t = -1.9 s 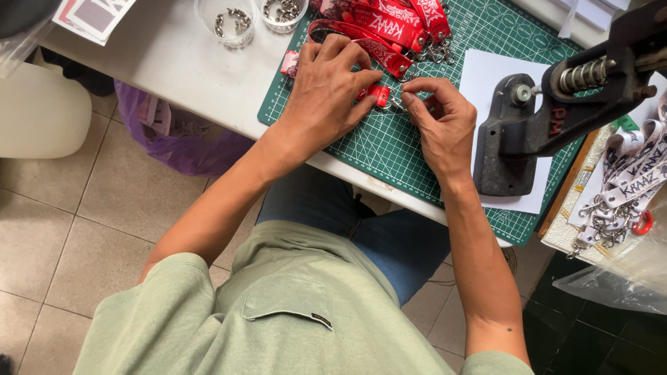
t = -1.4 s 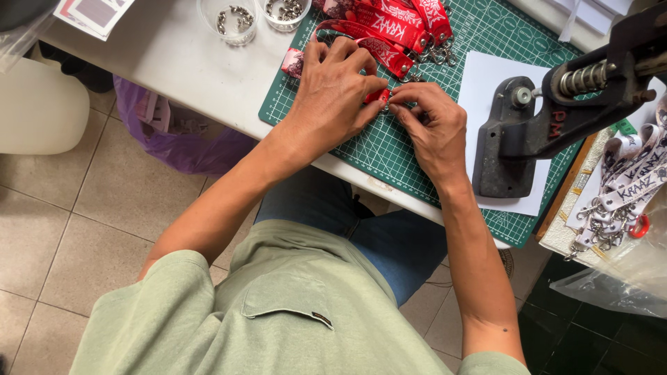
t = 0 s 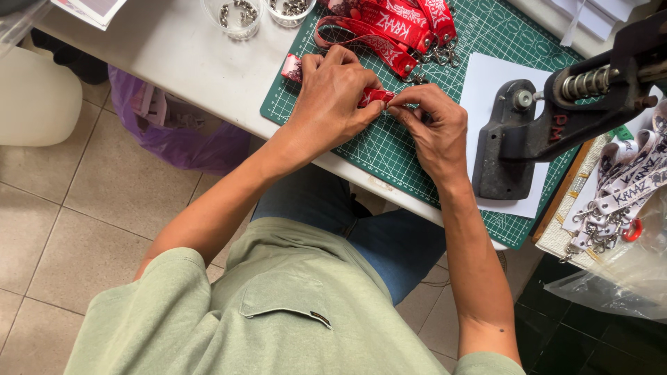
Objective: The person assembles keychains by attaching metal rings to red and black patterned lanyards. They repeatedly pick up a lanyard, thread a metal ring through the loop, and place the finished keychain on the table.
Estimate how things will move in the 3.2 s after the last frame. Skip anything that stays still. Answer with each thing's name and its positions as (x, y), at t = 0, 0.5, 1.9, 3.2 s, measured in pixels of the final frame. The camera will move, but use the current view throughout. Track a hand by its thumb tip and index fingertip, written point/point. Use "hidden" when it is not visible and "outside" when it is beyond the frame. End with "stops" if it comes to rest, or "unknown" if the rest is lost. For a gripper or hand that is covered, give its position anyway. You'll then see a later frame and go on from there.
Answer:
red patterned lanyard with metal clasp: (371, 97) (370, 100) (369, 105) (367, 110)
left hand: (382, 106)/(374, 91) (384, 108)/(375, 92) (382, 111)/(382, 100) (382, 117)/(376, 110)

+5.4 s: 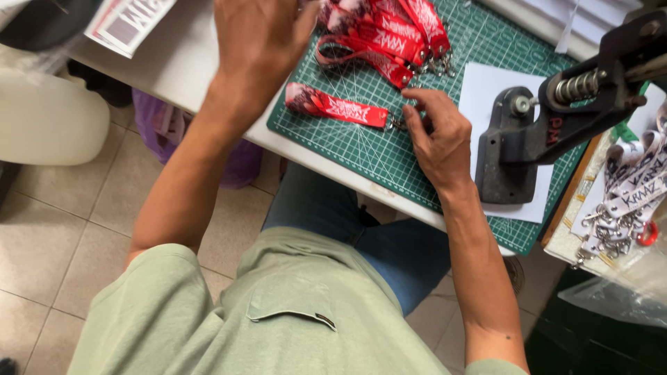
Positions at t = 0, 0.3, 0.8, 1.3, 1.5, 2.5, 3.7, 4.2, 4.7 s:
red patterned lanyard with metal clasp: (344, 108) (344, 108) (344, 108) (369, 117) (373, 118) (378, 121) (375, 119) (376, 116) (368, 116)
left hand: outside (409, 107)/(406, 100) (401, 107)/(403, 105) (381, 125)/(383, 104) (382, 127)/(379, 109) (384, 128)/(374, 120) (387, 124)/(379, 117) (387, 121)/(379, 113) (390, 126)/(383, 109)
right hand: (403, 105)/(405, 92) (403, 115)/(411, 99) (405, 113)/(410, 107) (396, 118)/(400, 113) (389, 127)/(391, 118) (387, 127)/(389, 108) (392, 125)/(396, 117) stops

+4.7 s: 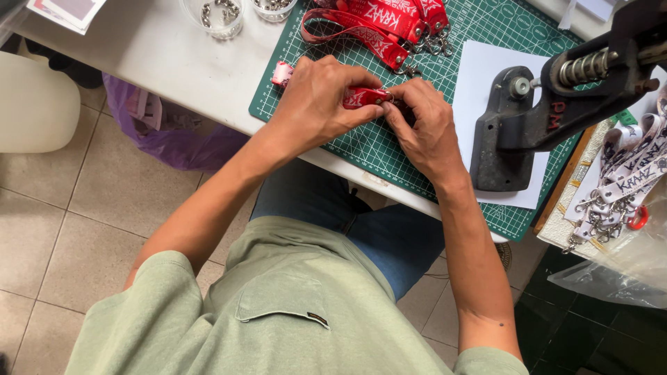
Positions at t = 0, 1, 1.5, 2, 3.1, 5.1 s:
red patterned lanyard with metal clasp: (357, 98) (359, 98) (365, 93) (366, 87) (377, 57) outside
left hand: (381, 109)/(374, 90) (384, 106)/(381, 93) (384, 102)/(381, 86) (390, 98)/(384, 84) (362, 69)/(370, 48) outside
right hand: (381, 105)/(389, 95) (386, 107)/(391, 103) (393, 101)/(395, 97) (395, 94)/(399, 91) (384, 100)/(393, 93) (391, 81)/(393, 67)

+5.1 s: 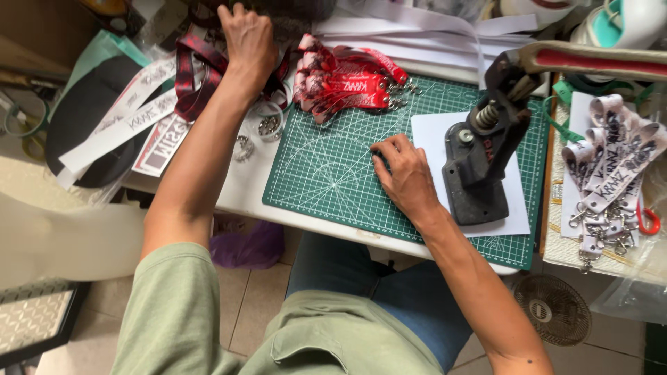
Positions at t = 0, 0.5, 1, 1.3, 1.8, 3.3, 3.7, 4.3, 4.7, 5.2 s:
black and red lanyard with metal clasp: hidden hidden hidden (344, 156) (351, 172) (337, 169) (333, 161) (333, 162) (300, 154) (297, 154)
right hand: (374, 160)/(373, 150) (374, 159)/(373, 149) (375, 157)/(375, 144) (364, 179)/(376, 139) (378, 172)/(371, 159) (371, 169)/(373, 151) (373, 164)/(375, 146) (376, 164)/(375, 149) (381, 165)/(389, 152) (386, 157)/(384, 149)

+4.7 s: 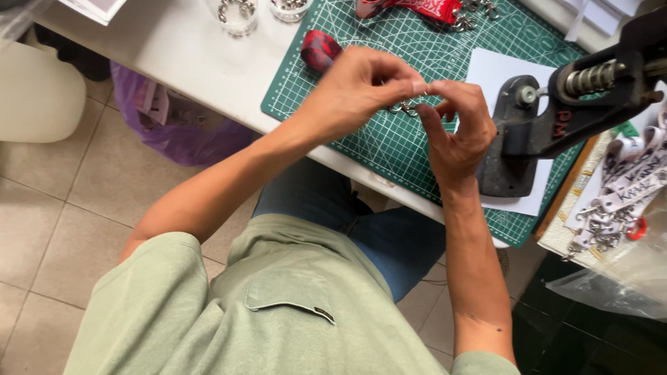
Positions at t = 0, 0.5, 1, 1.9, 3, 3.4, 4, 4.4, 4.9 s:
black and red lanyard with metal clasp: (322, 52) (317, 50) (376, 94) (376, 92) (377, 101) (375, 102) stops
left hand: (418, 83)/(421, 84) (399, 91)/(401, 74) (387, 106)/(389, 87) (395, 100)/(392, 90) (390, 105)/(391, 96) (391, 106)/(393, 97) (391, 109)/(391, 101) stops
right hand: (418, 98)/(435, 84) (424, 89)/(427, 78) (405, 100)/(406, 93) (395, 103)/(401, 96) (393, 109)/(398, 94) (395, 110)/(400, 92) (398, 111)/(403, 99) stops

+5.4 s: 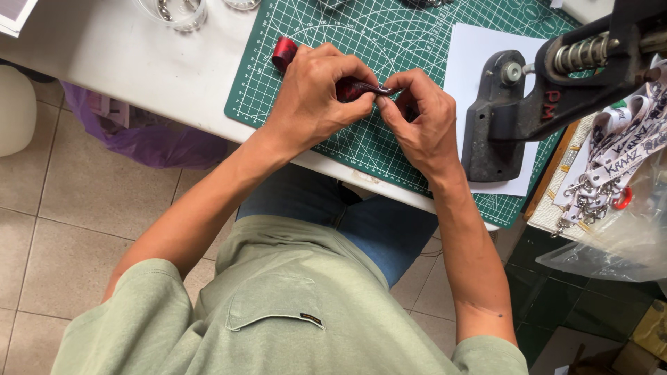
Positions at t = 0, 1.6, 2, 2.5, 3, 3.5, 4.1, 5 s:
black and red lanyard with metal clasp: (350, 89) (294, 32) (305, 86) (305, 86) (305, 86) (305, 86) (340, 82) (344, 90)
left hand: (371, 98)/(369, 86) (366, 76)/(359, 71) outside unknown
right hand: (378, 97)/(387, 89) (380, 84)/(383, 77) (388, 78)/(388, 63) (398, 66)/(400, 50) (388, 71)/(393, 55) (380, 83)/(387, 76) (366, 91)/(370, 84) (363, 96)/(370, 90)

